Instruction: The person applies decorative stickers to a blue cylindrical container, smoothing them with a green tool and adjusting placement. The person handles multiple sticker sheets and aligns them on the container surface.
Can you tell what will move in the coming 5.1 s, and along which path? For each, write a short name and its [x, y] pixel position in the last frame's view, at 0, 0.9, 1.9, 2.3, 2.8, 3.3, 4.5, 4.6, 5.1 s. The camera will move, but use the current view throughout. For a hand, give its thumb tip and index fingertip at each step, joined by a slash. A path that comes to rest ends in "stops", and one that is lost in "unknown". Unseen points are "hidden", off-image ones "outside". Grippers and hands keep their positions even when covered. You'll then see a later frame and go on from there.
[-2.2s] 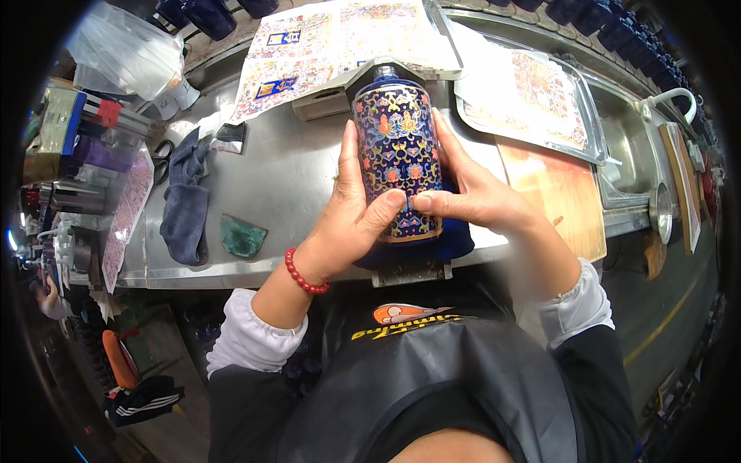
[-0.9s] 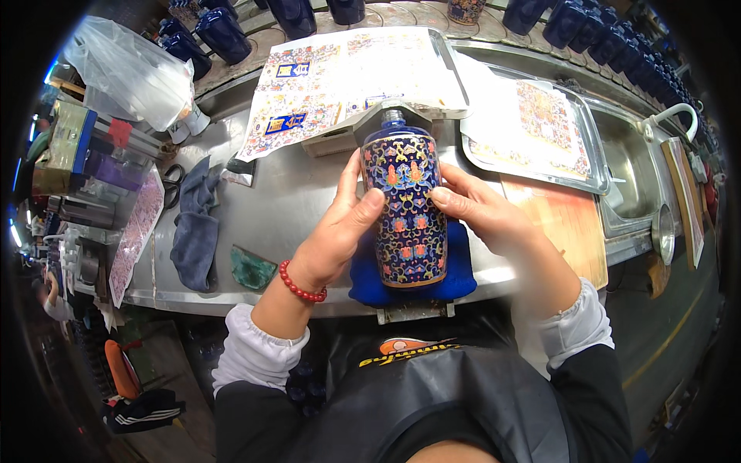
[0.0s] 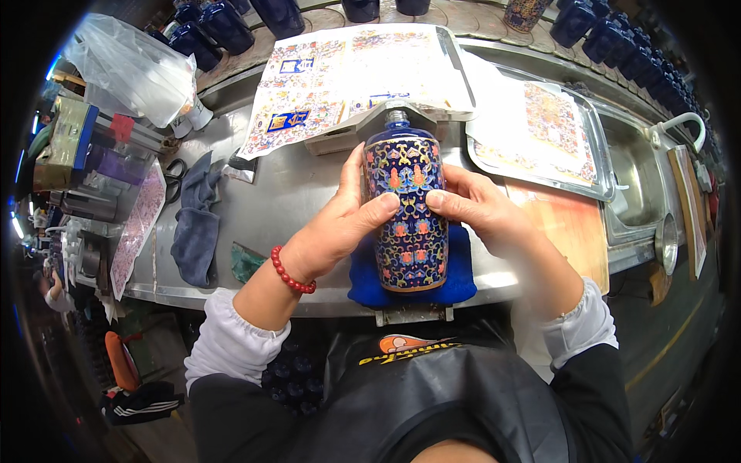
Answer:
left hand: [398, 192]/[369, 145] [426, 198]/[365, 140] [399, 190]/[371, 133] [390, 176]/[373, 134] [392, 176]/[369, 130] [393, 188]/[370, 130] [401, 181]/[374, 131] [402, 178]/[379, 133] [393, 172]/[377, 135]
right hand: [427, 197]/[407, 176] [446, 178]/[415, 156] [419, 188]/[428, 147] [411, 163]/[417, 140] [417, 174]/[419, 141] [419, 192]/[422, 141] [421, 196]/[425, 141] [421, 195]/[425, 141] [411, 166]/[418, 134]

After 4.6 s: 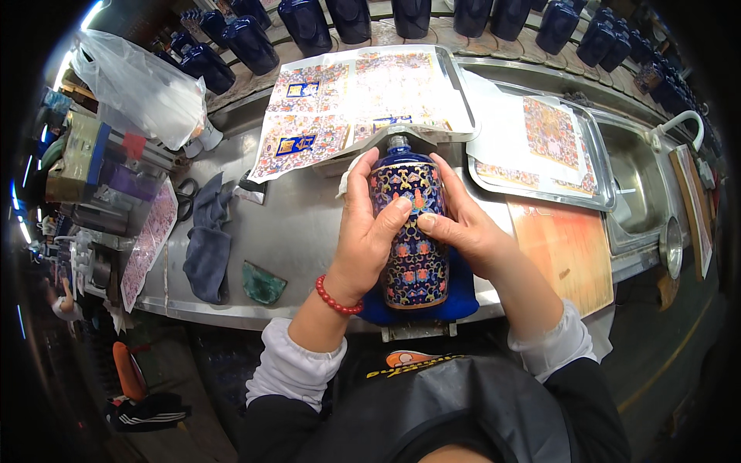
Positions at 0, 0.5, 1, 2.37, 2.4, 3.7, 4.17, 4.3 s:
blue bottle with floral pattern: [410, 227] [410, 228] [408, 226] [425, 239] [415, 238] [223, 135] [220, 144] [211, 137]
left hand: [404, 200]/[382, 157] [396, 194]/[380, 158] [398, 226]/[369, 155] [358, 158]/[385, 153] [336, 164]/[367, 151] [187, 107]/[187, 106] [190, 132]/[185, 128] [254, 229]/[250, 214]
right hand: [422, 216]/[427, 162] [413, 188]/[420, 156] [427, 219]/[423, 158] [435, 309]/[438, 256] [431, 313]/[431, 261] [396, 273]/[378, 228] [434, 266]/[424, 229] [439, 271]/[432, 236]

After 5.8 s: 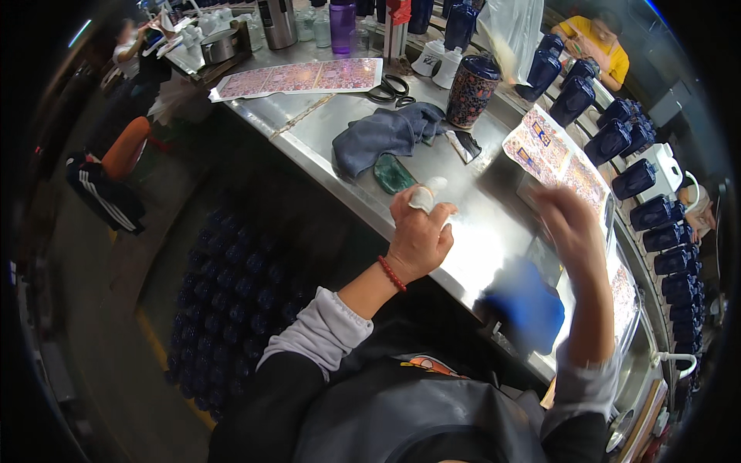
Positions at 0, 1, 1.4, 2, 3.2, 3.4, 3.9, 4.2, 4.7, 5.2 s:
long patterned decal sheet: [298, 79] [293, 83] [284, 79] [575, 161] [634, 442] [641, 430] stops
left hand: [446, 228]/[454, 211] [456, 238]/[456, 220] [454, 226]/[452, 212] [418, 211]/[422, 209] [369, 165]/[355, 155] [361, 163]/[351, 152] [378, 177]/[368, 167] [404, 199]/[396, 187] [510, 334]/[525, 276] [454, 226]/[453, 203]
right hand: [542, 206]/[533, 200] [378, 79]/[379, 79] [352, 58]/[355, 49] [683, 164]/[678, 148] outside outside [648, 412]/[652, 403] [596, 390]/[597, 385] [566, 325]/[571, 314] [599, 267]/[600, 257]

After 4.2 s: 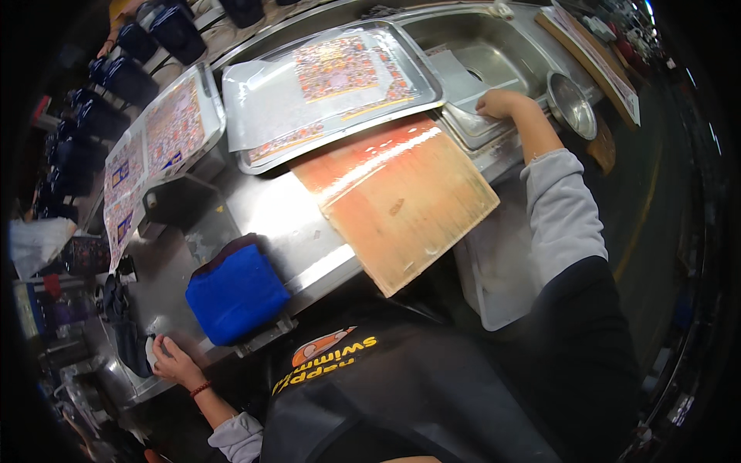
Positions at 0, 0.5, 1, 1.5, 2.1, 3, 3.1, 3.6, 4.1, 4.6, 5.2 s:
glossy dark blue bottle: hidden hidden hidden hidden [109, 95] [164, 29] [127, 39] [210, 271] [198, 240] [190, 242] [187, 247]
green scraper: [148, 344] [148, 344] [148, 344] [135, 340] hidden hidden hidden [224, 226] [230, 247] [237, 270] hidden
left hand: [164, 339]/[159, 336] [251, 325]/[194, 293] [169, 326]/[155, 319] [118, 350]/[126, 345] [157, 263]/[169, 247] [169, 253]/[179, 248] [155, 254]/[163, 242] [149, 263]/[177, 231] [138, 224]/[162, 205] [133, 223]/[162, 201] [141, 268]/[170, 228]
right hand: [480, 117]/[477, 109] [283, 217]/[273, 204] [181, 194]/[175, 184] [165, 323]/[129, 313] [146, 53]/[125, 64] outside outside [168, 195]/[176, 197] [203, 248]/[187, 191] [238, 292]/[189, 234] [237, 291]/[192, 245]

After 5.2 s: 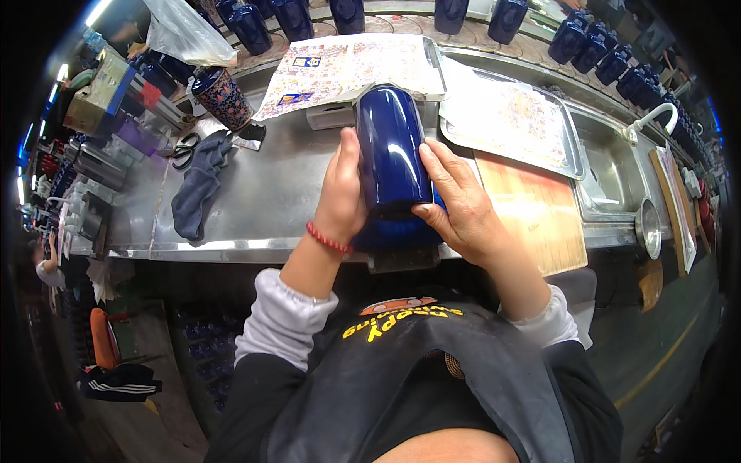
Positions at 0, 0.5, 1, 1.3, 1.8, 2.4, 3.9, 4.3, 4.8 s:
glossy dark blue bottle: [391, 150] [394, 146] [397, 145] [406, 142] [391, 152] [377, 163] [364, 176] [354, 185] [351, 187]
left hand: [346, 129]/[386, 125] [385, 203]/[356, 146] [406, 214]/[356, 131] [407, 210]/[381, 129] [388, 218]/[400, 171] [384, 223]/[343, 171] [371, 228]/[328, 181] [364, 237]/[315, 188] [360, 235]/[312, 187]
right hand: [419, 210]/[426, 149] [421, 206]/[435, 148] [430, 193]/[440, 146] [435, 193]/[444, 148] [424, 219]/[438, 165] [451, 217]/[453, 186] [547, 131]/[535, 118] [534, 102]/[540, 94] [539, 88]/[541, 87]

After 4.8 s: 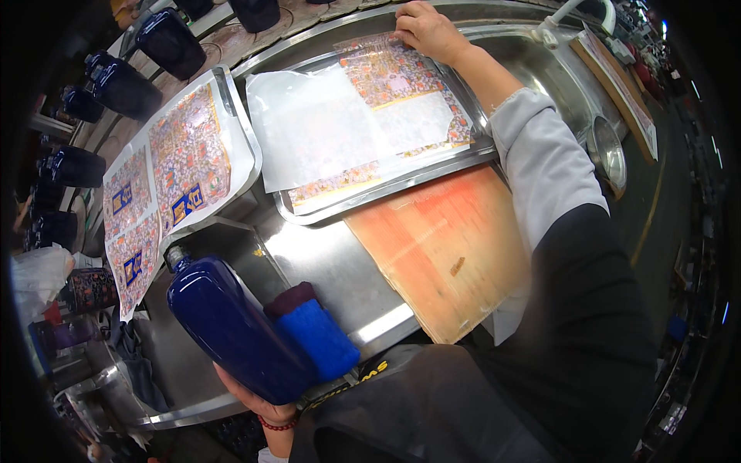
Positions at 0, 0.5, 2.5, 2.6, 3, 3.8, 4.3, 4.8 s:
floral decal with gold characters: [388, 71] [491, 73] outside outside [220, 388] [200, 391] [218, 395] [218, 395]
left hand: [274, 380]/[208, 359] [262, 379]/[204, 356] [191, 413]/[196, 405] [187, 389]/[194, 385] [191, 292]/[200, 292] [241, 357]/[187, 299] [270, 386]/[188, 301] [273, 385]/[187, 302]
right hand: [401, 33]/[403, 30] [512, 85]/[517, 86] [238, 419]/[261, 393] [222, 369]/[246, 335] [227, 258]/[247, 235] [268, 320]/[229, 269] [304, 361]/[240, 282] [317, 369]/[240, 267]

